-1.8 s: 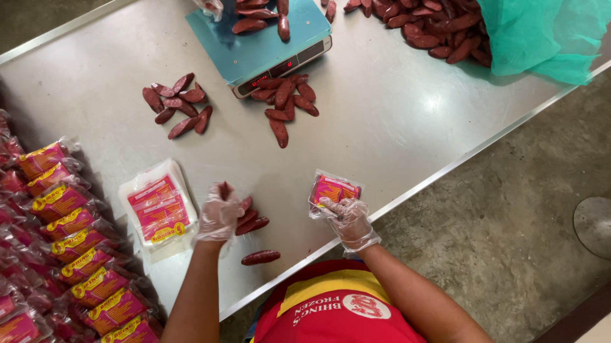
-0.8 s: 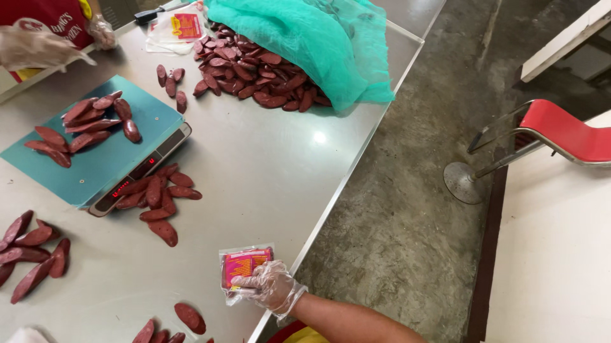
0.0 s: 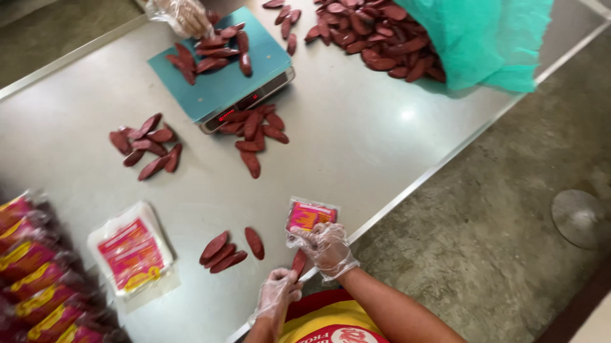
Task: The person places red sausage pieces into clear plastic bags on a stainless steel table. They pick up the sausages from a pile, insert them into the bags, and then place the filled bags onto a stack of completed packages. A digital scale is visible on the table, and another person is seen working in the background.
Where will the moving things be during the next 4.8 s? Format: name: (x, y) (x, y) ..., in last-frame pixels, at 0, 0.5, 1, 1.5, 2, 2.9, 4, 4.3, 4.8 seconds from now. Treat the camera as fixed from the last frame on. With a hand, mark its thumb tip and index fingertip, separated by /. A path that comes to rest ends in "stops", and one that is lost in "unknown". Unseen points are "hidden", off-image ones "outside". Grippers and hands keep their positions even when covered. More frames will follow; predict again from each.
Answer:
red sausage slice: (214, 247) (214, 247) (216, 251) (224, 258) (301, 266) hidden hidden hidden hidden
red sausage slice: (229, 261) (229, 261) (229, 261) (229, 261) (229, 261) (229, 261) (229, 261) (229, 261) (242, 256)
left hand: (293, 272)/(290, 275) (301, 240)/(296, 242) (222, 259)/(208, 249) (230, 265)/(223, 259) (296, 271)/(299, 255) (284, 254)/(292, 249) (311, 248)/(318, 247) (312, 240)/(315, 242) (238, 270)/(243, 244)
right hand: (301, 245)/(294, 231) (306, 247)/(296, 234) (306, 247)/(297, 230) (317, 249)/(313, 221) (318, 250)/(312, 236) (317, 250)/(313, 241) (315, 253)/(308, 237) (315, 251)/(307, 238) (313, 241)/(313, 225)

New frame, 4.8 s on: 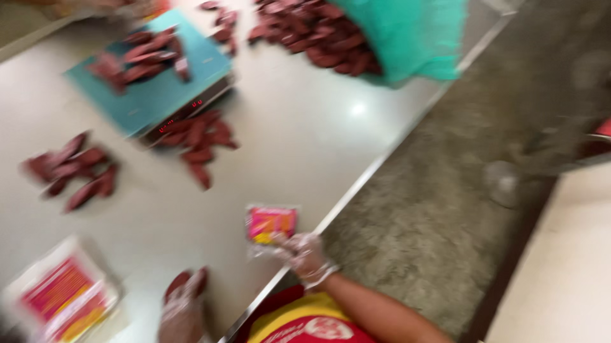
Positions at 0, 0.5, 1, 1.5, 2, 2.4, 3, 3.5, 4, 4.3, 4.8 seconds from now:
pink-labelled clear plastic bag: (271, 227) (269, 217) (270, 226) (269, 231) (271, 226) (271, 229) (272, 231) (267, 226) (266, 241) (266, 251) (269, 251)
red sausage slice: (178, 285) (178, 285) (178, 285) (178, 285) (182, 289) (264, 279) hidden hidden hidden hidden hidden
red sausage slice: (200, 282) (249, 260) hidden hidden hidden hidden hidden hidden hidden hidden hidden
left hand: (199, 297)/(200, 268) (220, 264)/(214, 256) (275, 252)/(280, 254) (282, 247)/(284, 253) (186, 295)/(185, 273) (263, 281)/(267, 275) (262, 249)/(267, 246) (252, 253)/(251, 240) (246, 250)/(253, 235) (246, 252)/(250, 251) (263, 234)/(263, 238)
right hand: (274, 250)/(272, 233) (276, 240)/(269, 226) (275, 252)/(269, 237) (278, 259)/(268, 247) (278, 255)/(271, 235) (273, 257)/(263, 250) (272, 261)/(262, 250) (277, 254)/(269, 228) (282, 239)/(275, 224) (283, 237)/(268, 230) (285, 220)/(285, 203)

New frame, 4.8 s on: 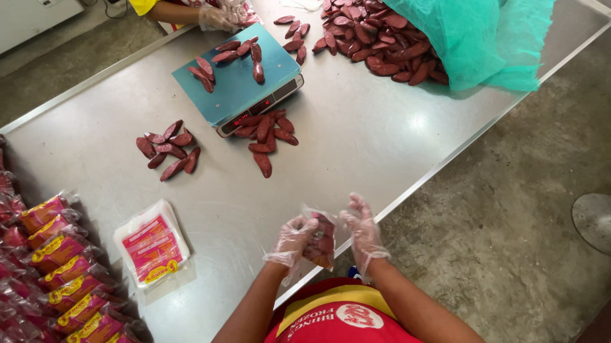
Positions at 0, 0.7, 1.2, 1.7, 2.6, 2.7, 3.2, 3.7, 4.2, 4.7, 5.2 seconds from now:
pink-labelled clear plastic bag: (320, 238) (339, 259) (316, 244) (305, 248) (321, 241) (319, 242) (295, 304) outside stops
small bunch of red sausage slices: (169, 150) (169, 150) (169, 150) (169, 150) (169, 150) (169, 150) (169, 150) (169, 150) (169, 150) (193, 140) (192, 156)
left hand: (317, 221)/(316, 226) (326, 249)/(338, 244) (284, 224)/(300, 227) (290, 257)/(291, 255) (303, 256)/(305, 233) (300, 253)/(299, 240) (279, 331)/(268, 298) outside (173, 260)/(170, 236) (196, 123)/(169, 119) (214, 161)/(212, 142)
right hand: (339, 212)/(342, 197) (332, 232)/(312, 258) (310, 228)/(312, 225) (310, 249)/(307, 246) (309, 229)/(306, 216) (307, 255)/(296, 237) (278, 301)/(276, 284) (257, 302)/(260, 299) (301, 256)/(299, 242) (331, 223)/(328, 208) (328, 224)/(326, 211)

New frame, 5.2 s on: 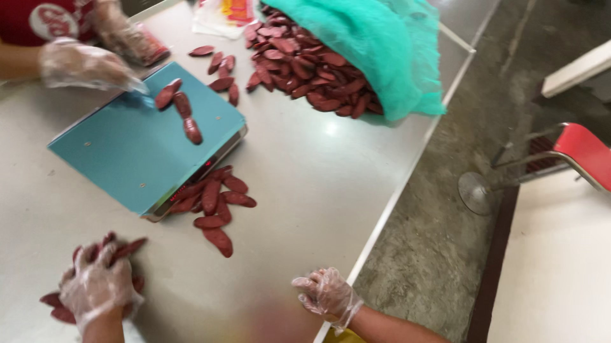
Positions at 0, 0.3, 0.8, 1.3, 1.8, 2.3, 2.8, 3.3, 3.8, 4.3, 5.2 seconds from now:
pink-labelled clear plastic bag: outside outside outside outside outside outside outside outside outside outside (288, 271)
small bunch of red sausage slices: (98, 281) (143, 307) (173, 308) outside outside outside outside stops
left hand: (131, 269)/(121, 243) (174, 301)/(174, 281) (181, 298)/(168, 280) outside/(242, 328) outside outside outside outside outside outside outside
right hand: (303, 296)/(297, 282) (304, 292)/(299, 278) (309, 297)/(304, 284) (266, 326)/(260, 300) outside outside outside outside outside outside (305, 268)/(294, 274)

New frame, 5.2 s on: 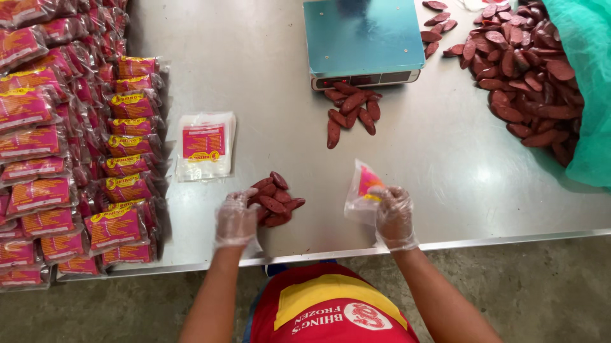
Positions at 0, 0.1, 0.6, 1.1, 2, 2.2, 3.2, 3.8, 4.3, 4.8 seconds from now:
pink-labelled clear plastic bag: (366, 191) (360, 188) (352, 206) (352, 205) (354, 204) (354, 201) (358, 200) (356, 202) (357, 199) (359, 197)
red sausage slice: hidden hidden hidden hidden (256, 185) (256, 185) (256, 185) (261, 185) (336, 231) hidden
left hand: (263, 211)/(257, 203) (258, 211)/(255, 191) (260, 195)/(260, 186) (255, 193)/(254, 184) (331, 240)/(326, 230) (330, 232)/(323, 228) (331, 211)/(336, 204) (261, 189)/(256, 192) (329, 240)/(333, 231) (344, 221)/(347, 223)
right hand: (378, 201)/(368, 195) (368, 204)/(358, 197) (349, 219)/(344, 211) (348, 219)/(343, 211) (343, 220)/(339, 205) (339, 222)/(334, 209) (347, 216)/(342, 197) (355, 215)/(353, 195) (356, 218)/(350, 196) (348, 218)/(346, 199)

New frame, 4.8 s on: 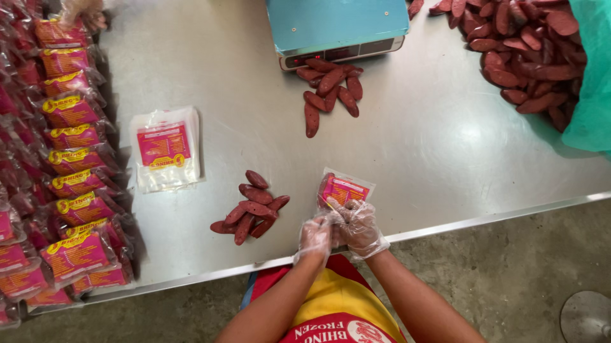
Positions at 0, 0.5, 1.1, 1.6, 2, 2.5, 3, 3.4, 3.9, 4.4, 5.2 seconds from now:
pink-labelled clear plastic bag: (344, 195) (337, 201) (338, 202) (338, 202) (338, 204) (339, 203) (342, 202) (348, 210) (334, 214) (336, 212) (349, 206)
red sausage slice: hidden hidden hidden hidden (247, 229) (321, 233) hidden hidden hidden hidden hidden
red sausage slice: hidden hidden hidden hidden hidden (247, 230) (247, 230) (247, 230) (252, 226) (320, 245) hidden
left hand: (332, 218)/(335, 219) (240, 233)/(232, 236) (258, 231)/(240, 217) (262, 228)/(255, 214) (244, 246)/(238, 231) (320, 239)/(317, 230) (340, 225)/(340, 229) (304, 239)/(304, 239) (251, 227)/(242, 221) (317, 249)/(316, 238) (309, 236)/(309, 232)
right hand: (334, 218)/(330, 199) (341, 223)/(329, 202) (345, 221)/(331, 202) (342, 221)/(331, 203) (340, 220)/(331, 204) (345, 230)/(337, 209) (341, 243)/(333, 220) (343, 246)/(338, 224) (350, 222)/(344, 219) (355, 224)/(347, 222) (315, 229)/(305, 216)

